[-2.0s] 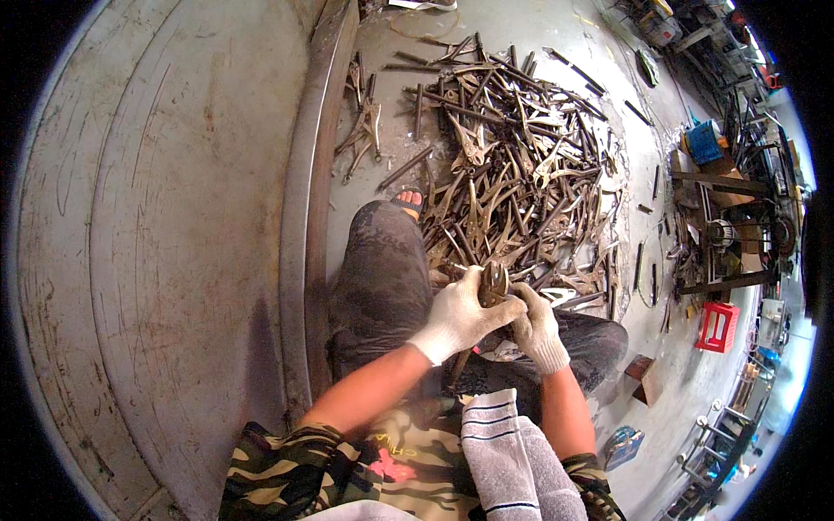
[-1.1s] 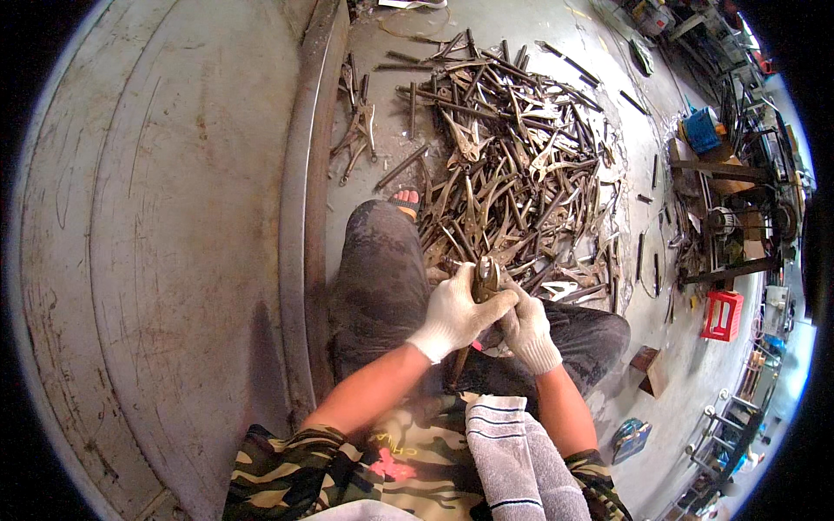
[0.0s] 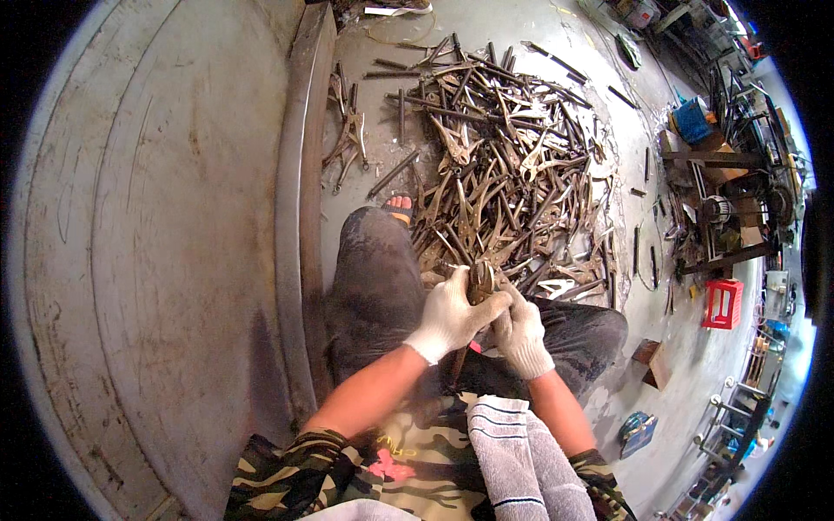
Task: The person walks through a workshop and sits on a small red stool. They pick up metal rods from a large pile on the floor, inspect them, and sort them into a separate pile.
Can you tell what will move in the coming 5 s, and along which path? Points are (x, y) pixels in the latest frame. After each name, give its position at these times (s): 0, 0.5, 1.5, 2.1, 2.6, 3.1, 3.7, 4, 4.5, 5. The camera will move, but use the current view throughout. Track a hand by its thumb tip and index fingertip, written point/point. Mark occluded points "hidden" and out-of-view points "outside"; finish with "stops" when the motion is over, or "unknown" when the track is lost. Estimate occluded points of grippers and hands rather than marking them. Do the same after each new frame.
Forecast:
metal locking pliers: (478, 292) (476, 290) (454, 276) (459, 276) (400, 102) (364, 133) (366, 125) (362, 133) (333, 149) (333, 149)
flat black hand tool: hidden hidden (519, 299) (511, 305) (565, 244) (577, 217) (587, 231) (579, 225) (570, 211) (579, 226)
left hand: (496, 299)/(478, 284) (494, 297)/(483, 281) (472, 269)/(461, 268) (477, 269)/(462, 269) (418, 122)/(381, 100) (356, 143)/(347, 126) (381, 155)/(378, 147) (362, 161)/(356, 152) (394, 137)/(377, 120) (399, 133)/(399, 128)
right hand: (494, 298)/(492, 289) (491, 303)/(491, 289) (527, 278)/(498, 283) (518, 276)/(493, 298) (564, 211)/(549, 219) (569, 222)/(561, 225) (581, 239)/(571, 239) (575, 228)/(566, 238) (562, 216)/(553, 226) (571, 236)/(561, 234)

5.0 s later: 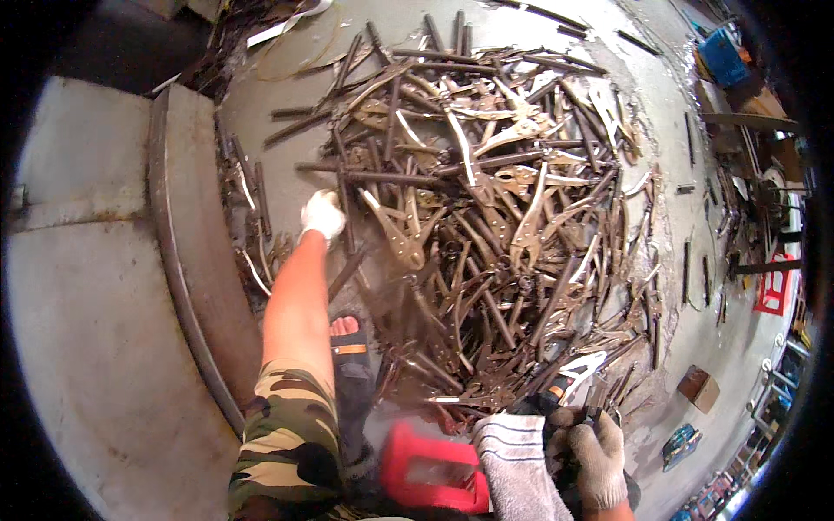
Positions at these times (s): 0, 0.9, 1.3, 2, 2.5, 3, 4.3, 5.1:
flat black hand tool: (594, 404) (584, 451) outside outside outside outside outside outside
metal locking pliers: (403, 240) (542, 392) outside (462, 508) (458, 497) outside outside outside
left hand: (336, 208)/(336, 197) (583, 405)/(562, 308) outside/(474, 510) (447, 519)/(448, 491) (444, 508)/(451, 485) outside outside/(430, 507) outside/(432, 513)
right hand: (575, 431)/(562, 419) (530, 479)/(555, 458) outside outside outside outside outside outside

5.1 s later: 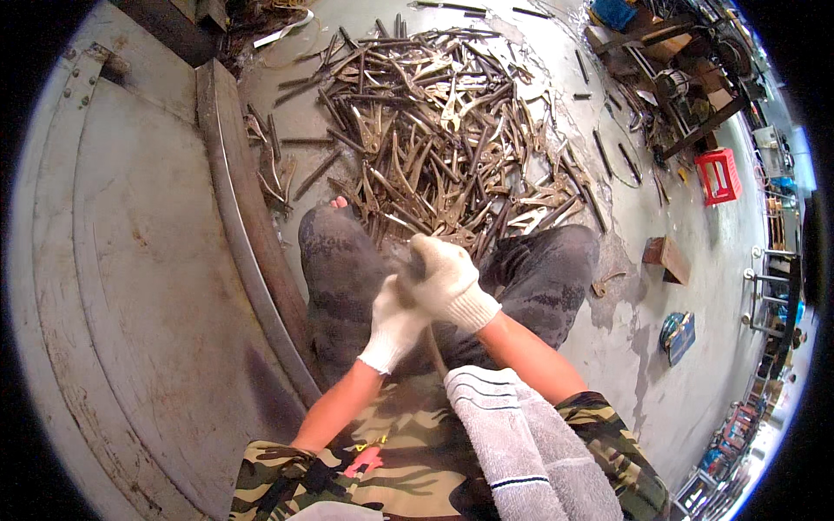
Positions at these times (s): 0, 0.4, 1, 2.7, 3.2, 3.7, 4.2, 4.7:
flat black hand tool: (413, 263) (442, 257) hidden (458, 244) hidden hidden hidden hidden
metal locking pliers: (414, 293) (422, 296) (405, 264) (363, 274) (411, 257) stops
left hand: (441, 300)/(423, 277) (449, 298)/(428, 272) (417, 251)/(414, 243) (390, 264)/(395, 250) (440, 253)/(417, 245) (440, 254)/(417, 250) (436, 253)/(419, 251) (434, 252)/(418, 248)
right hand: (398, 268)/(411, 253) (420, 259)/(434, 251) (433, 256)/(429, 250) (459, 254)/(454, 251) (434, 256)/(433, 241) (436, 256)/(434, 248) (433, 261)/(429, 244) (432, 259)/(433, 255)

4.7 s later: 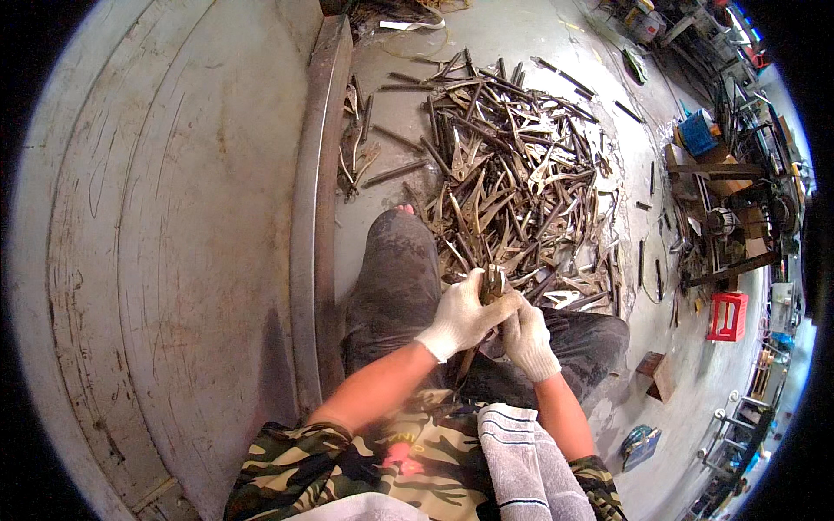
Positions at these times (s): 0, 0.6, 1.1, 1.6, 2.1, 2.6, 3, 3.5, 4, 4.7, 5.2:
flat black hand tool: hidden hidden hidden hidden (590, 245) (587, 236) (585, 231) (580, 228) (572, 297) (527, 305) hidden
metal locking pliers: (491, 293) (494, 296) (491, 291) (489, 292) (413, 125) (365, 150) (370, 119) stops
metal locking pliers: hidden hidden hidden hidden hidden hidden hidden (532, 162) (705, 239) (527, 317) (490, 295)
left hand: (511, 298)/(492, 288) (517, 297)/(489, 285) (506, 298)/(491, 286) (506, 297)/(486, 285) (435, 137)/(404, 117) (380, 165)/(369, 147) (403, 192)/(386, 199) (465, 217)/(458, 214) (552, 262)/(566, 249) (514, 296)/(494, 268) (502, 294)/(483, 275)
right hand: (503, 302)/(499, 299) (507, 305)/(504, 301) (507, 301)/(503, 286) (502, 300)/(494, 298) (589, 238)/(578, 246) (588, 237)/(578, 244) (586, 234)/(577, 236) (563, 235)/(573, 234) (539, 310)/(549, 292) (529, 313)/(514, 304) (494, 303)/(493, 292)

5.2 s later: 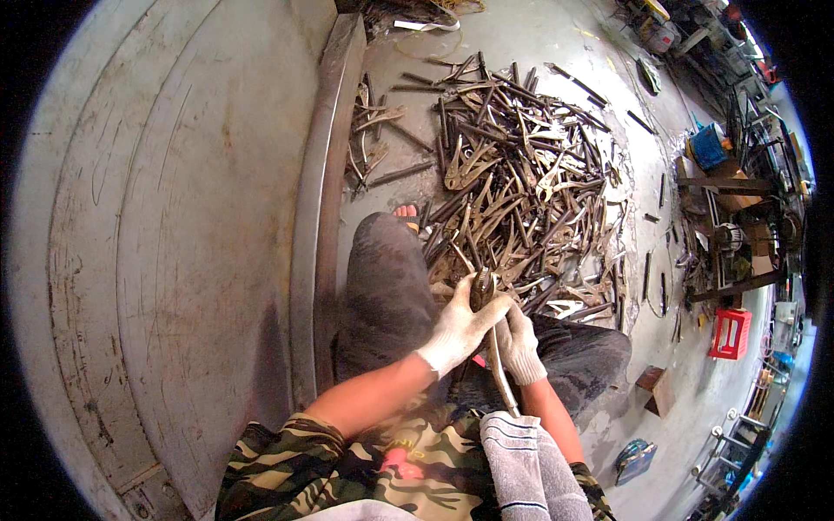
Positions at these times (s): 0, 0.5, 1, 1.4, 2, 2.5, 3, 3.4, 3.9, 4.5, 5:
flat black hand tool: hidden hidden hidden (545, 313) hidden hidden (596, 215) (600, 204) (621, 204) (670, 248) (611, 329)
metal locking pliers: (486, 302) (491, 306) (486, 305) (452, 306) (484, 297) (469, 265) (395, 140) (385, 150) (384, 122) stops
metal locking pliers: hidden hidden hidden hidden hidden hidden hidden hidden (449, 234) (525, 248) (515, 262)
left hand: (503, 300)/(484, 280) (503, 302)/(485, 288) (500, 298)/(475, 278) (467, 292)/(474, 285) (505, 307)/(483, 293) (496, 262)/(472, 254) (415, 153)/(389, 129) (399, 152)/(379, 133) (456, 248)/(452, 246) (497, 255)/(479, 250) (497, 338)/(484, 351)
right hand: (493, 309)/(494, 298) (494, 309)/(491, 301) (494, 306)/(484, 304) (556, 299)/(538, 307) (497, 308)/(495, 292) (528, 287)/(517, 290) (594, 240)/(583, 248) (607, 240)/(595, 247) (612, 239)/(599, 238) (643, 241)/(633, 243) (549, 344)/(558, 346)

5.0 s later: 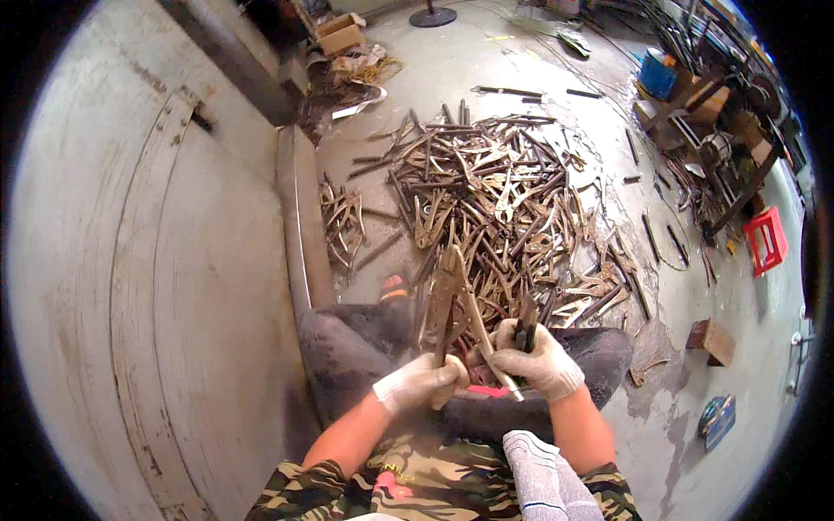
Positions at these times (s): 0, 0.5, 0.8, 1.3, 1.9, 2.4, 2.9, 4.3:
flat black hand tool: (525, 328) (454, 396) (457, 387) (426, 321) (515, 277) (489, 226) (489, 226) hidden
metal locking pliers: (455, 297) (443, 370) (432, 371) (440, 352) (415, 315) (399, 225) (409, 231) (412, 227)
left hand: (455, 368)/(459, 383) (441, 323)/(459, 339) (437, 333)/(444, 345) (464, 356)/(458, 347) (404, 268)/(423, 290) (404, 193)/(411, 206) (420, 197)/(423, 208) (423, 190)/(426, 204)
right hand: (491, 360)/(506, 358) (435, 417)/(439, 401) (438, 404)/(440, 396) (429, 336)/(447, 327) (500, 295)/(512, 292) (503, 250)/(521, 243) (518, 291)/(526, 292) (545, 274)/(547, 280)

